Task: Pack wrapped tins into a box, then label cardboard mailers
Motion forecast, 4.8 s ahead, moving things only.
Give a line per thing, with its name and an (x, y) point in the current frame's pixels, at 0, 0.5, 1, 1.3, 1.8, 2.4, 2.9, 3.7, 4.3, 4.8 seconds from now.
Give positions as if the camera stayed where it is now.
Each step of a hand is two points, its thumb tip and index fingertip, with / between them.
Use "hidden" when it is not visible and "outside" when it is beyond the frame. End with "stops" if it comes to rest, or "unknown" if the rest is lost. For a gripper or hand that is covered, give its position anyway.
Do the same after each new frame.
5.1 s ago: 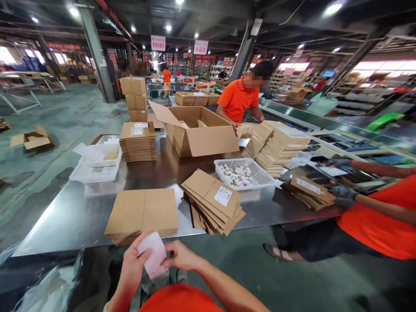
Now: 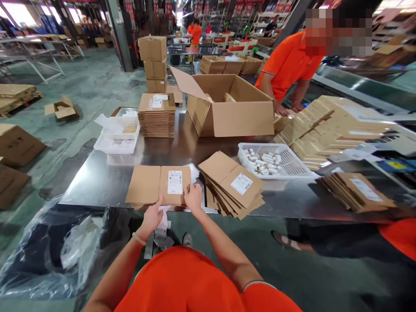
strip of shipping labels: (162, 221) (168, 221) (165, 227) (169, 227) (174, 212) (169, 228) (162, 224) (161, 225) (168, 220) (175, 220)
flat cardboard mailer: (159, 185) (232, 175) (231, 178) (231, 178) (231, 178) (231, 178) (231, 178) hidden hidden hidden
flat cardboard mailer: hidden (159, 185) (159, 185) (159, 185) (159, 185) (159, 185) (159, 185) (230, 177) stops
white shipping label: hidden hidden hidden (165, 216) (176, 184) (174, 183) (174, 181) (240, 182) stops
white shipping label: hidden hidden hidden hidden hidden hidden hidden hidden (165, 210) (176, 183)
left hand: (160, 211)/(161, 198) (171, 222)/(171, 211) (150, 210)/(152, 208) (171, 220)/(169, 213) (180, 219)/(180, 214) (171, 225)/(172, 217) (165, 217)/(164, 201) (154, 210)/(147, 204) (173, 215)/(168, 207) (178, 222)/(178, 219)
right hand: (184, 189)/(185, 189) (242, 184)/(250, 185) (168, 223)/(168, 213) (169, 217)/(168, 213) (181, 176)/(181, 177) (170, 181)/(176, 169) (183, 187)/(187, 188) (167, 229)/(168, 227) (170, 212)/(170, 211) (182, 173)/(180, 174)

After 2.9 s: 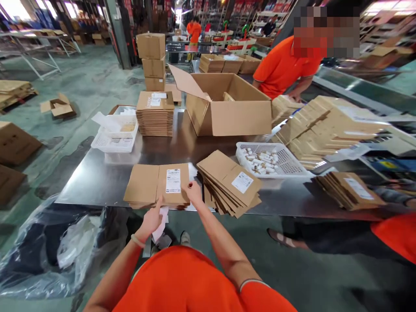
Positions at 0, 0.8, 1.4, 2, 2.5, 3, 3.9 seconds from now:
strip of shipping labels: (161, 223) (159, 224) (166, 219) (173, 219) (168, 224) (166, 224) (161, 225)
flat cardboard mailer: (158, 184) (228, 176) (228, 176) (228, 176) (228, 176) (228, 176) hidden
flat cardboard mailer: hidden (158, 185) (158, 185) (158, 185) (158, 185) (158, 183) (225, 176)
white shipping label: (173, 180) (238, 181) (238, 181) (238, 181) (238, 181) (238, 181) hidden
white shipping label: hidden hidden (164, 209) (174, 182) (174, 182) (173, 180) (233, 180)
left hand: (164, 216)/(163, 200) (152, 209)/(145, 203) (172, 214)/(167, 206) (177, 221)/(177, 218) (169, 217)/(170, 210) unknown
right hand: (182, 186)/(186, 187) (166, 227)/(166, 225) (169, 211)/(169, 209) (180, 172)/(179, 173) (172, 180)/(177, 171) (184, 186)/(188, 183) (164, 218)/(163, 208)

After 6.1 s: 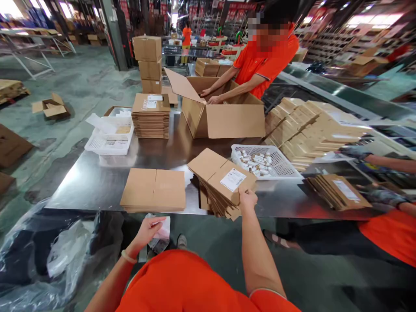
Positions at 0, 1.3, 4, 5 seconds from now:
right hand: (237, 184)/(240, 183) (159, 227)/(157, 216) (166, 235)/(167, 231) (164, 219)/(164, 218)

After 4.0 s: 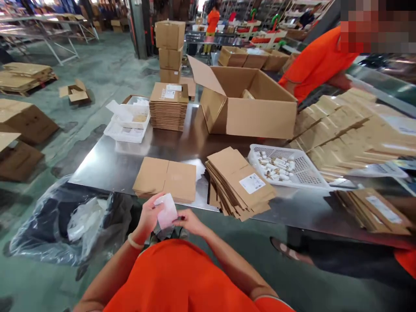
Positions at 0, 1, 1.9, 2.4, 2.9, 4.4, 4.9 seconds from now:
strip of shipping labels: (166, 211) (172, 211) (167, 212) (165, 211) (167, 203) (176, 204) (174, 221)
flat cardboard mailer: (165, 178) (165, 178) (165, 178) (166, 176) (239, 175) stops
white shipping label: hidden (170, 207) (183, 174) (182, 175) (250, 180) stops
white shipping label: hidden hidden hidden hidden hidden (178, 189) (181, 178)
left hand: (166, 204)/(163, 193) (175, 213)/(172, 203) (170, 217)/(169, 211) (167, 205)/(168, 195) (168, 205)/(168, 192) (181, 213)/(179, 209) (175, 228)/(174, 223)
right hand: (174, 222)/(175, 219) (173, 208)/(173, 207) (171, 175)/(177, 163) (190, 182)/(193, 183) (238, 186)/(244, 185) (185, 181)/(185, 184) (185, 171)/(190, 159)

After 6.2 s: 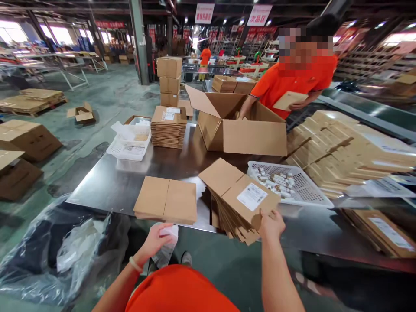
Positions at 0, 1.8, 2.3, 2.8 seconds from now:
strip of shipping labels: (169, 237) (170, 252) (164, 237) (170, 240)
flat cardboard mailer: (166, 198) (166, 198) (165, 198) (235, 189)
left hand: (173, 237)/(174, 226) (170, 255)/(173, 248) (163, 225)/(165, 213) (171, 236)/(172, 227)
right hand: (259, 203)/(267, 205) (175, 191)/(183, 177) (193, 203)/(192, 205) (257, 202)/(264, 201)

